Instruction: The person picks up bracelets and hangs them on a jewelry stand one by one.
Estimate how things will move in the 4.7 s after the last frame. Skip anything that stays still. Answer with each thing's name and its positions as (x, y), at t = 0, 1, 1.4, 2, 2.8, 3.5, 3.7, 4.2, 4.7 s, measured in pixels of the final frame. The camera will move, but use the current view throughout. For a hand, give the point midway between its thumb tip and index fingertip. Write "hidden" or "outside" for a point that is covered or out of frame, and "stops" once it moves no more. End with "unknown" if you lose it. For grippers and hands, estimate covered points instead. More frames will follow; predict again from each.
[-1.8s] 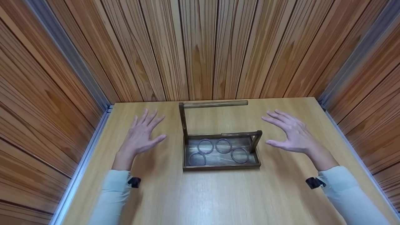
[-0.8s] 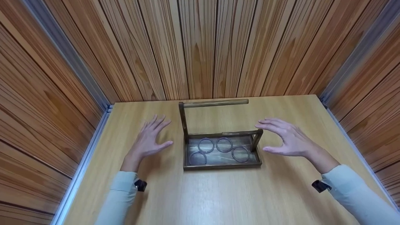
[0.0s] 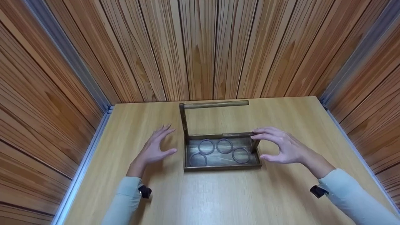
left hand: (179, 139) (183, 143) (186, 146) (189, 154) (189, 155) unknown
right hand: (258, 148) (252, 160) (251, 160) (247, 159) (240, 159) (238, 158) (238, 158) (241, 159) (241, 160)

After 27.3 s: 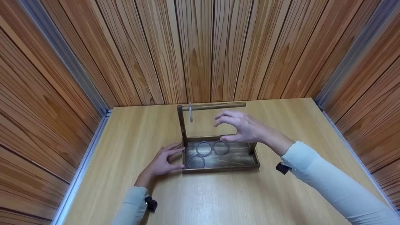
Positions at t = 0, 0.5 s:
right hand: (221, 133) (227, 141)

